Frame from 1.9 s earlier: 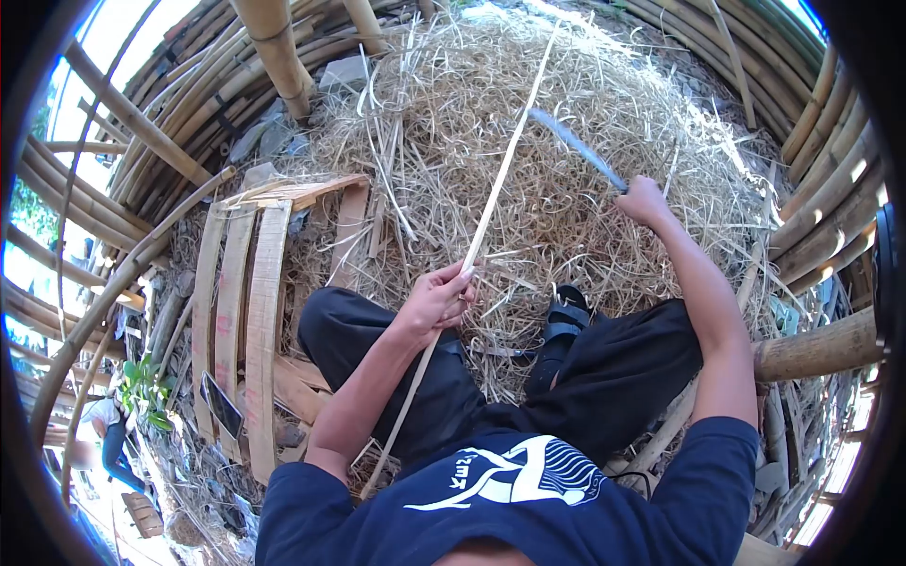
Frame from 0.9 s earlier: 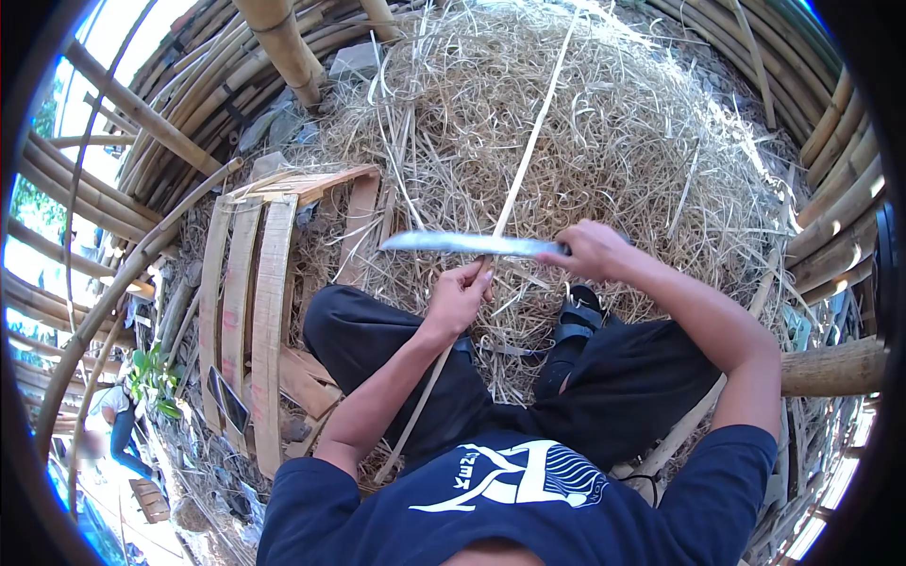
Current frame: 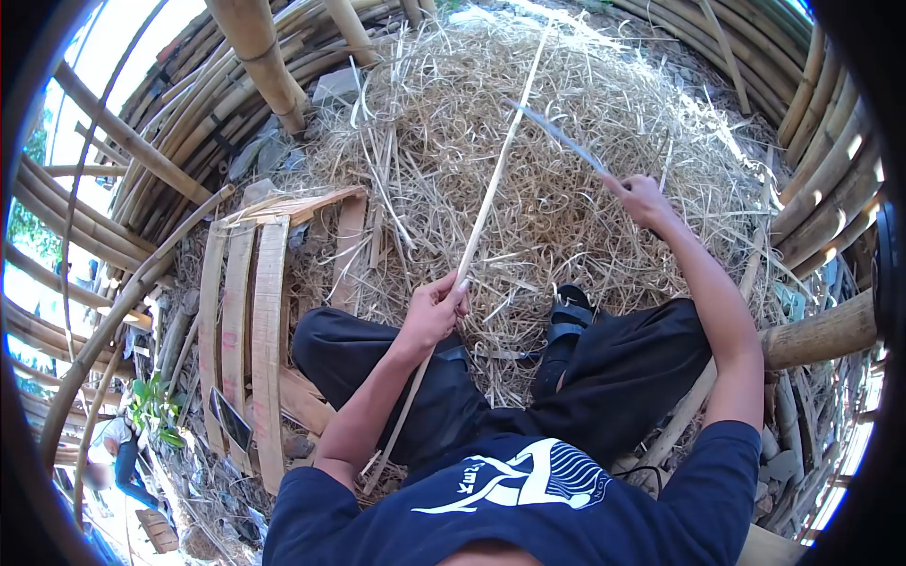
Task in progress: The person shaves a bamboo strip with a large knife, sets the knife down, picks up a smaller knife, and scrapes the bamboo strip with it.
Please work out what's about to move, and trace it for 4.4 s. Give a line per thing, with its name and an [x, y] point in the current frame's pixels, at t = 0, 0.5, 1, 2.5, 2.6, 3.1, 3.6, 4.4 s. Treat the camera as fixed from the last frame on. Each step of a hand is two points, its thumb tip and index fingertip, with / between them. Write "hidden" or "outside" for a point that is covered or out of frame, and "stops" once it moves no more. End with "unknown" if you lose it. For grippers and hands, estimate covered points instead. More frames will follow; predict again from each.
long thin bamboo strip: [467, 258] [478, 258] [480, 254] [476, 253] [475, 256] [477, 249] stops
large knife with black handle: [572, 144] [505, 210] [512, 214] [517, 201] [550, 159] [515, 208] [502, 230] [503, 225]
right hand: [600, 177]/[621, 206] [554, 215]/[584, 227] [561, 217]/[594, 224] [572, 211]/[595, 219] [584, 190]/[608, 208] [566, 222]/[588, 229] [558, 237]/[587, 231] [556, 232]/[579, 233]

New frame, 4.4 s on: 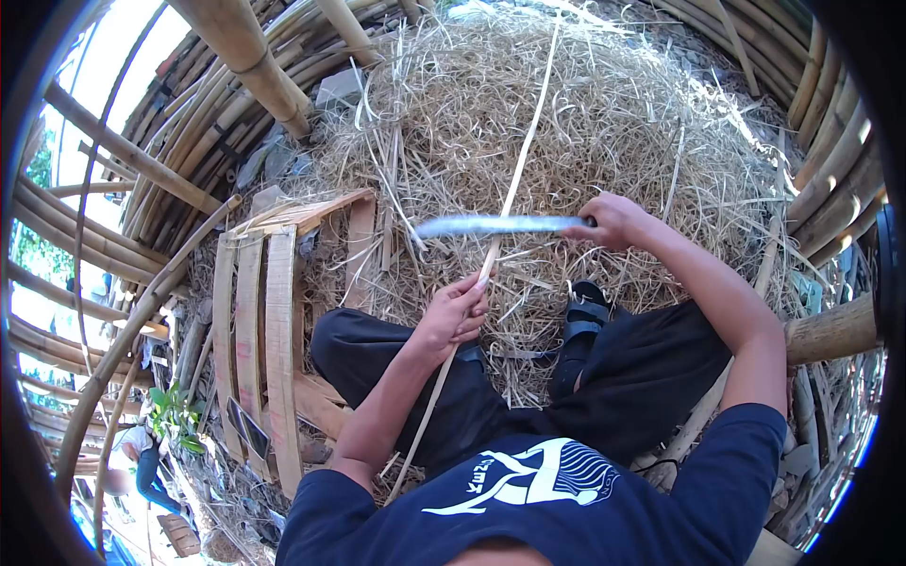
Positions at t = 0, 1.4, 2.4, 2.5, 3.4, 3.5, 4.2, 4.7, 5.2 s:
large knife with black handle: [512, 225] [570, 165] [515, 233] [536, 182] [504, 244] [512, 227] [515, 211] [502, 244] [598, 145]
left hand: [480, 285]/[494, 274] [486, 282]/[492, 275] [485, 282]/[489, 264] [479, 291]/[481, 270] [481, 285]/[479, 263] [481, 284]/[478, 261] [477, 285]/[477, 260] [478, 281]/[480, 265] [466, 292]/[467, 267]
right hand: [567, 231]/[592, 230] [606, 198]/[625, 216] [565, 236]/[605, 224] [586, 197]/[618, 208] [553, 253]/[581, 249] [557, 244]/[585, 242] [557, 232]/[585, 243] [554, 248]/[586, 238] [622, 179]/[644, 201]

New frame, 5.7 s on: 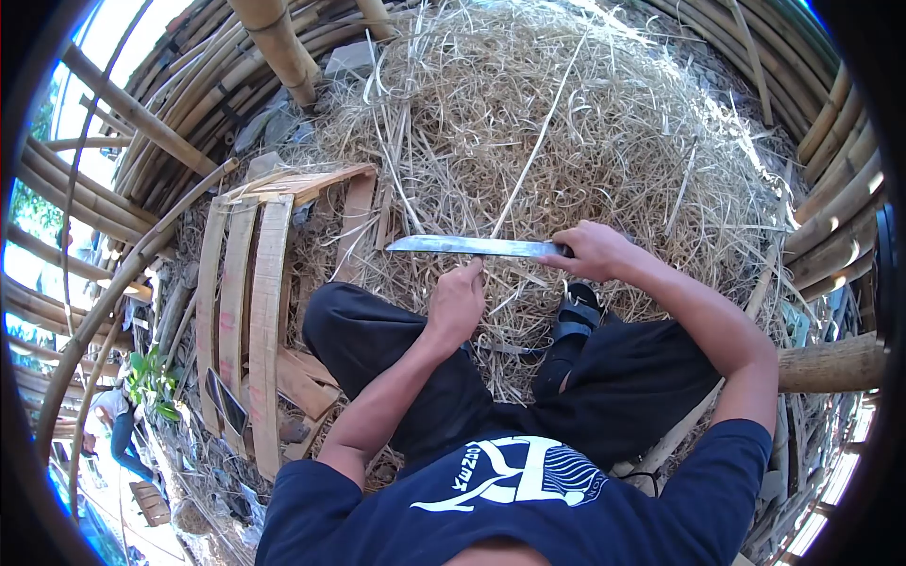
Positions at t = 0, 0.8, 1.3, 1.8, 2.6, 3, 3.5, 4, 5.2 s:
large knife with black handle: [490, 248] [562, 162] [517, 224] [591, 148] [566, 168] [541, 211] [536, 219] [573, 176] [538, 228]
right hand: [544, 257]/[568, 250] [591, 199]/[609, 217] [572, 236]/[594, 233] [620, 182]/[640, 207] [600, 201]/[618, 213] [593, 222]/[613, 230] [588, 229]/[608, 231] [613, 203]/[637, 221] [590, 233]/[611, 221]

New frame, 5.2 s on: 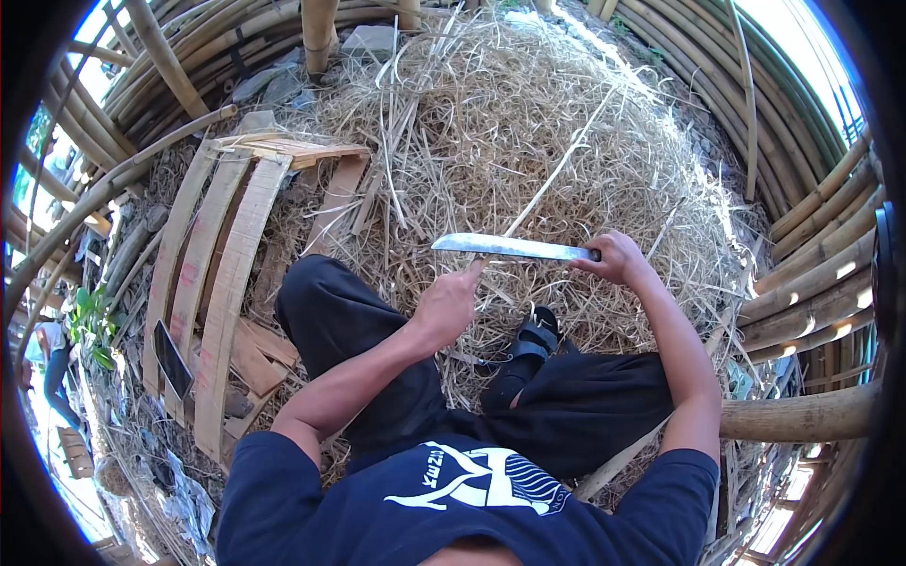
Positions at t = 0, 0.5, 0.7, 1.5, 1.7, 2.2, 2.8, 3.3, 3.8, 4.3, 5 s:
long thin bamboo strip: [488, 255] [482, 257] [496, 259] [487, 258] [486, 259] [495, 250] [501, 244] [497, 248] [504, 241] [500, 246] [511, 233]
large knife with black handle: [524, 248] [634, 224] [610, 221] [585, 185] [514, 233] [511, 244] [500, 254] [602, 192] [505, 249] [573, 196] [487, 250]
left hand: [466, 288]/[478, 263] [475, 284]/[477, 265] [495, 282]/[494, 267] [491, 272]/[479, 275] [494, 272]/[480, 280] [494, 267]/[486, 279] [492, 267]/[483, 276] [492, 266]/[483, 276] [488, 268]/[483, 274] [489, 265]/[484, 270] [505, 252]/[509, 261]
right hand: [573, 262]/[592, 255] [640, 264]/[658, 282] [625, 273]/[644, 282] [599, 253]/[616, 257] [581, 264]/[588, 259] [564, 273]/[579, 272] [567, 271]/[570, 268] [617, 240]/[624, 244] [574, 264]/[573, 262] [620, 233]/[624, 234] [560, 264]/[559, 260]

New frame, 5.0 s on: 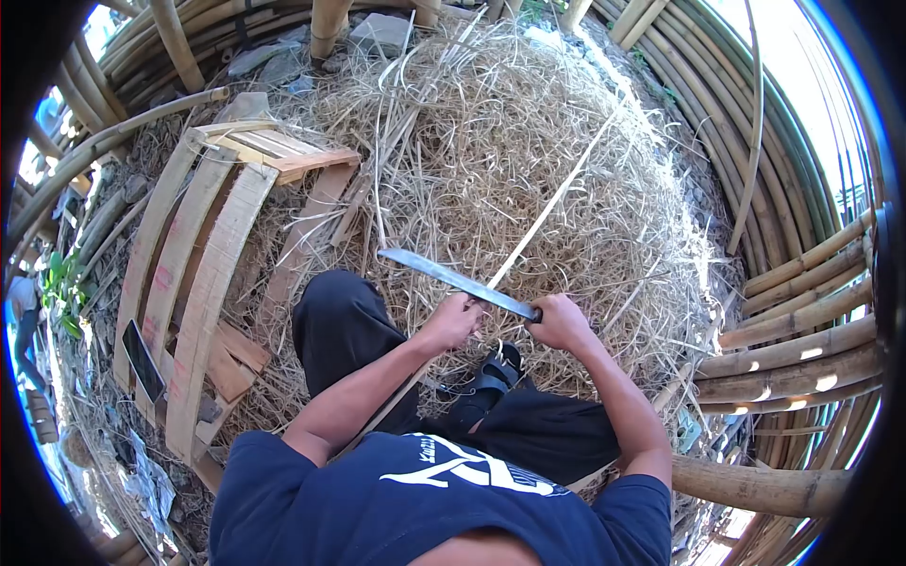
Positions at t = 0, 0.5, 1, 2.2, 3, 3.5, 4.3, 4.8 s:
long thin bamboo strip: [493, 283] [497, 283] [482, 285] [466, 296] [468, 307] [465, 306] [463, 290] [448, 320]
large knife with black handle: [464, 284] [509, 261] [594, 233] [516, 246] stops
left hand: [484, 303]/[485, 310] [487, 305]/[487, 305] [472, 307]/[477, 312] [461, 316]/[461, 319] [464, 325]/[459, 328] [463, 327]/[458, 330] [468, 326]/[464, 326] [453, 355]/[449, 349]
right hand: [535, 321]/[534, 314] [569, 300]/[568, 295] [615, 290]/[619, 293] [653, 323]/[648, 319] [549, 453]/[565, 451] [532, 451]/[555, 441] [530, 329]/[532, 331] [505, 338]/[508, 336]

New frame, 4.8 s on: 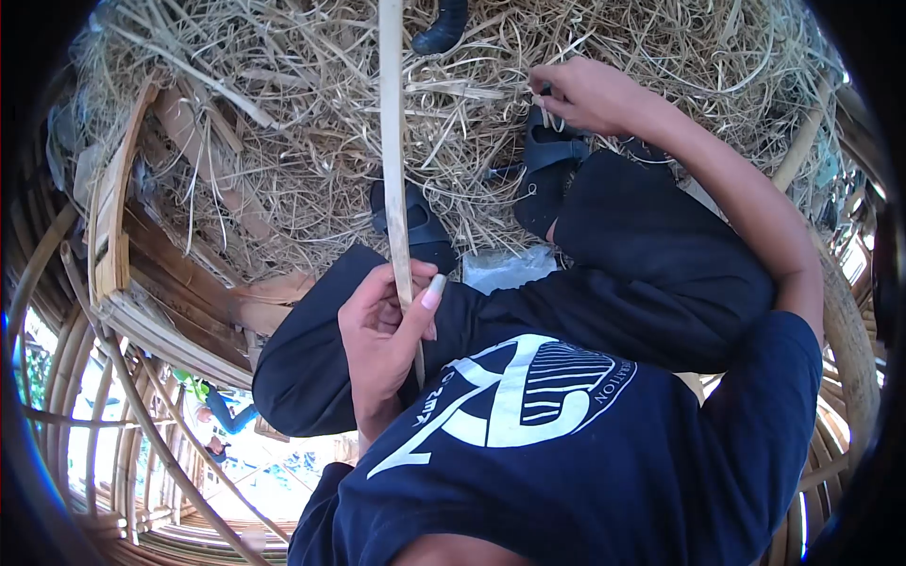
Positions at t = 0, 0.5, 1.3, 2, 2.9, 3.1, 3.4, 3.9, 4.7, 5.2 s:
long thin bamboo strip: [395, 212] [405, 279] [423, 362] [409, 337] [410, 303] [418, 312] [425, 324] [411, 317] [404, 306] [408, 314]
small knife: [500, 173] [500, 173] [500, 173] [500, 173] [500, 173] [469, 179] [465, 200] [455, 253] [475, 257] [503, 267]
left hand: [435, 290]/[427, 267] [427, 326]/[430, 288] [433, 379]/[444, 350] [424, 355]/[435, 331] [422, 327]/[436, 308] [428, 332]/[444, 315] [435, 342]/[451, 325] [425, 340]/[435, 321] stops
right hand: [543, 99]/[546, 87] [707, 80]/[710, 67] [628, 172]/[629, 166] [557, 218]/[566, 208] [491, 168]/[492, 162] [487, 173]/[492, 162] [476, 183]/[477, 172] [462, 257]/[468, 241] [467, 247]/[466, 234] [467, 272]/[509, 258]

